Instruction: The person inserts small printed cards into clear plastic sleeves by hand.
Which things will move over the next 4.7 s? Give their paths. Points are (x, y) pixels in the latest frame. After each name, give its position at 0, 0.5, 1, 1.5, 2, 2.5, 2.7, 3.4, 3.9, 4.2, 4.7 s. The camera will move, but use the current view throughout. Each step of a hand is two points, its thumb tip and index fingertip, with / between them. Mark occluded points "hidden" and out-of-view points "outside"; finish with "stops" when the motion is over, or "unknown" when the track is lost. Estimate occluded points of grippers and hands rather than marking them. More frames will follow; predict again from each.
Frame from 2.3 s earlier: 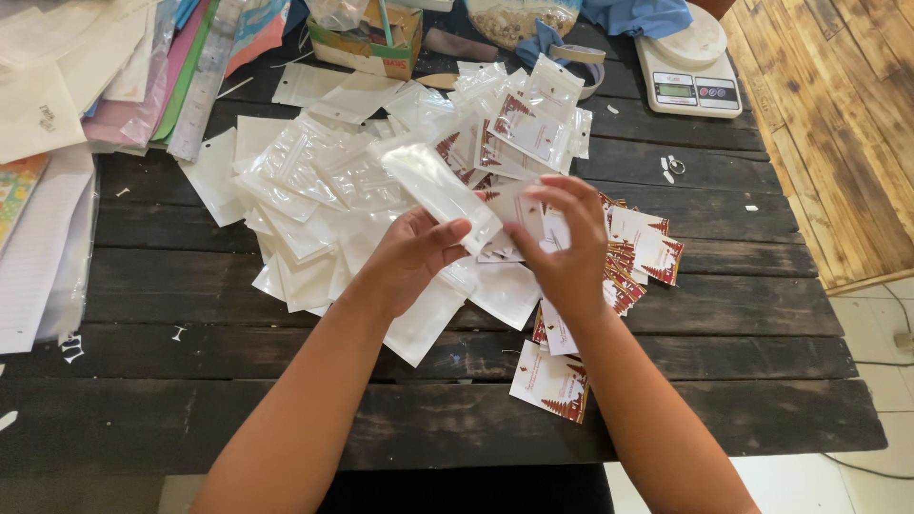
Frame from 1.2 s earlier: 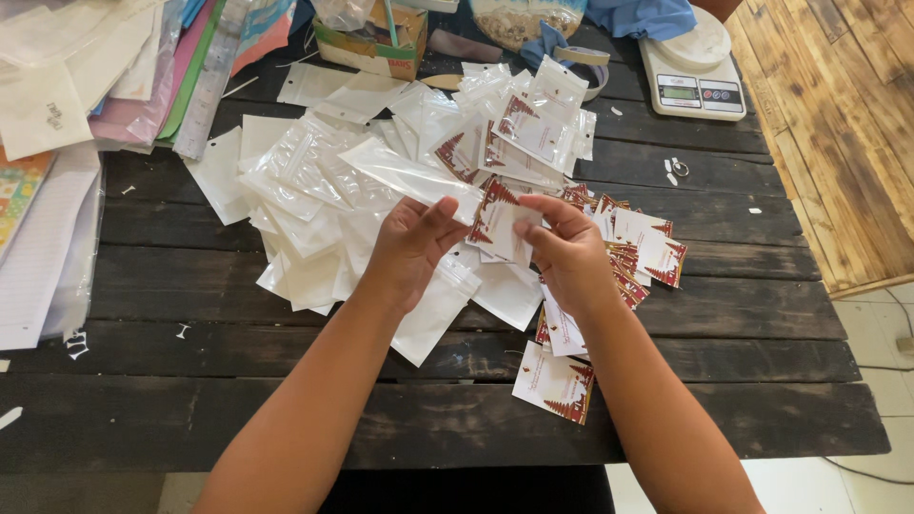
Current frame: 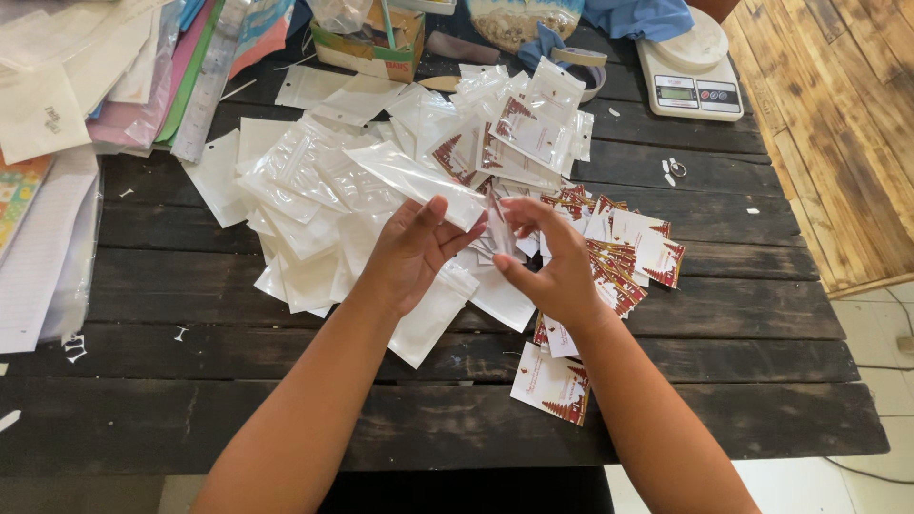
clear plastic sleeve: (418, 183) (406, 178) (417, 184) (422, 184) (425, 175) (431, 168) (435, 165) (420, 181) stops
small white card with red print: (500, 226) (499, 231) (497, 229) (498, 229) (494, 229) (494, 221) (494, 221) (478, 232) stops
left hand: (436, 198)/(455, 196) (426, 193)/(447, 191) (451, 210)/(457, 177) (461, 218)/(459, 173) (471, 234)/(465, 169) (473, 232)/(480, 171) (472, 227)/(478, 172) (439, 193)/(466, 194) (423, 201)/(458, 192) (432, 204)/(457, 192) (439, 202)/(466, 188)
right hand: (490, 256)/(503, 204) (503, 253)/(491, 229) (494, 249)/(487, 222) (483, 251)/(482, 224) (478, 259)/(499, 194) (485, 257)/(509, 195) (477, 254)/(501, 198) (463, 257)/(489, 203) (458, 259)/(478, 215) stops

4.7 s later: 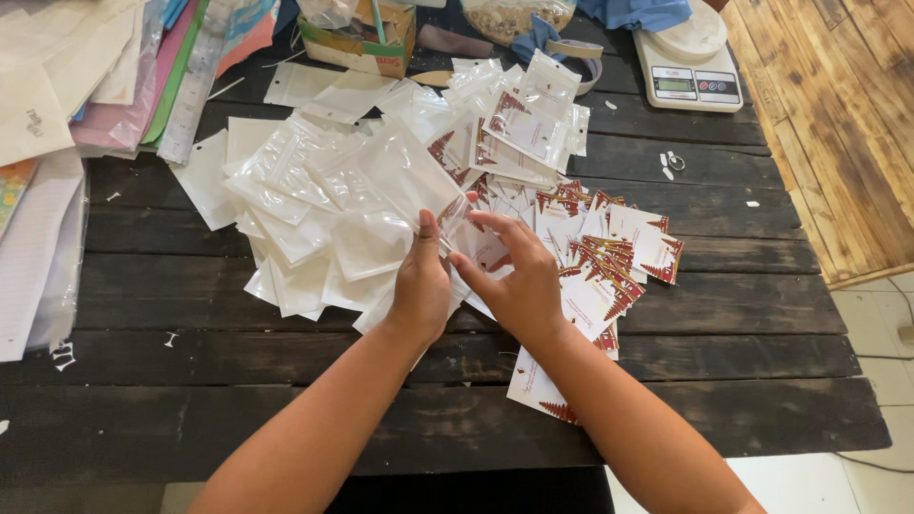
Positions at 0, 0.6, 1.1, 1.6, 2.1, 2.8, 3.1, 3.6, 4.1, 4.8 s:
clear plastic sleeve: (411, 180) (379, 172) (425, 175) (425, 183) (434, 186) (447, 190) (453, 191) (461, 198) (470, 200) (477, 210)
small white card with red print: (471, 236) (442, 227) (459, 211) (455, 201) (460, 202) (472, 203) (473, 201) (477, 206) stops
left hand: (431, 203)/(459, 186) (398, 198)/(431, 193) (440, 216)/(450, 231) (430, 194)/(433, 190) (431, 197)/(443, 188) (435, 204)/(448, 195) (428, 207)/(441, 201) (442, 203)/(456, 198) (453, 209)/(468, 204) (467, 214)/(473, 216)
right hand: (454, 256)/(477, 214) (472, 248)/(473, 248) (479, 245)/(481, 252) (496, 229)/(493, 222) (498, 228)/(493, 216) (501, 226)/(503, 218) (504, 225)/(509, 218) (502, 222)/(499, 218) (501, 219)/(502, 218) (489, 219)/(494, 210)

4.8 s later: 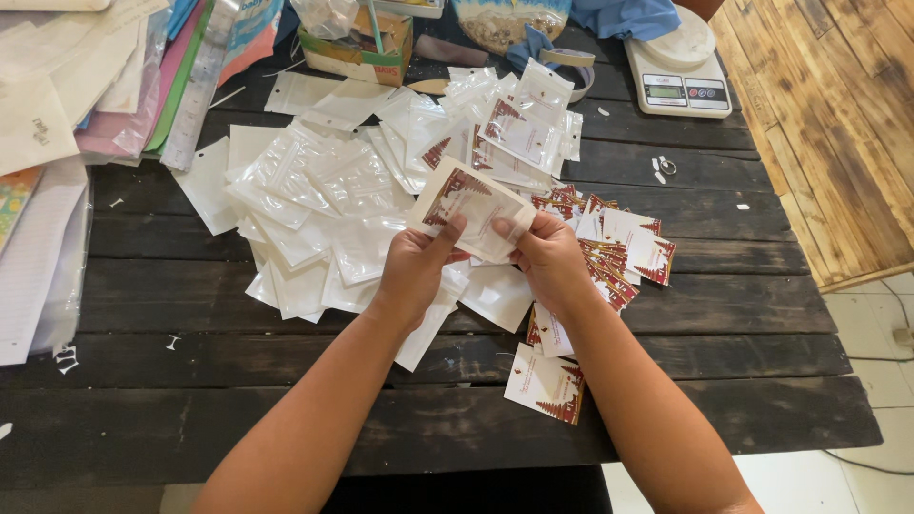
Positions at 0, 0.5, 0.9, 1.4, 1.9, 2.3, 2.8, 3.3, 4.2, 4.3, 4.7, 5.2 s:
clear plastic sleeve: (473, 211) (478, 216) (480, 218) (474, 217) (473, 207) (517, 230) (486, 268) (479, 261) (484, 256) (486, 255) (492, 255) (477, 273)
small white card with red print: (473, 213) (475, 216) (474, 217) (467, 216) (462, 209) (510, 241) (483, 281) (474, 273) (483, 268) (485, 268) (491, 267) (480, 286)
left hand: (463, 216)/(469, 218) (468, 225)/(474, 225) (473, 225)/(476, 228) (444, 203)/(450, 210) (447, 210)/(443, 212) (516, 285)/(505, 270) (479, 239)/(477, 238) (454, 217)/(465, 220) (454, 216)/(456, 211) (453, 216)/(457, 211) (449, 213)/(455, 211) (473, 228)/(469, 229)
right hand: (485, 220)/(489, 212) (490, 225)/(492, 212) (492, 228)/(492, 208) (496, 227)/(493, 218) (509, 213)/(506, 205) (545, 195)/(533, 196) (482, 230)/(487, 228) (498, 220)/(484, 222) (500, 210)/(501, 226) (502, 207)/(498, 221) (522, 201)/(509, 213) (502, 216)/(492, 231)

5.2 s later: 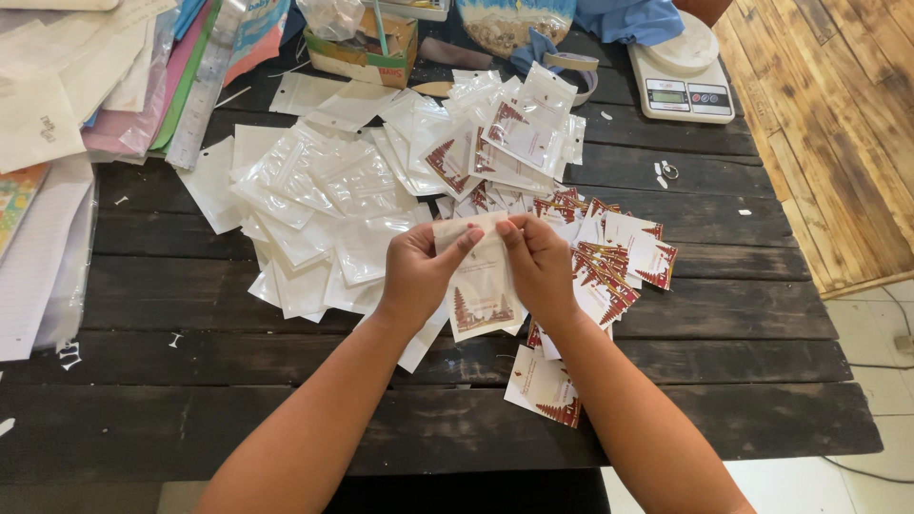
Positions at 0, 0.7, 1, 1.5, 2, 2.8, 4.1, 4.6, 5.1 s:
clear plastic sleeve: (478, 276) (483, 266) (484, 265) (475, 252) (489, 248) (514, 138) stops
small white card with red print: (481, 288) (485, 276) (484, 275) (475, 264) (489, 259) (506, 138) stops
clear plastic sleeve: (427, 328) (427, 328) (427, 328) (427, 328) (427, 328) (427, 328) (455, 235) (457, 215) (443, 210)
left hand: (475, 230)/(471, 232) (467, 229)/(476, 236) (455, 218)/(476, 224) (460, 215)/(460, 208) (455, 211)/(456, 208) (430, 206)/(435, 210) (481, 273)/(479, 190) (485, 242)/(473, 235) (465, 235)/(464, 241)
right hand: (504, 219)/(493, 234) (487, 223)/(483, 239) (502, 216)/(482, 224) (509, 219)/(502, 217) (518, 211)/(515, 211) (541, 194)/(549, 163) (495, 234)/(488, 229) (479, 245)/(487, 236) (481, 245)/(488, 237)

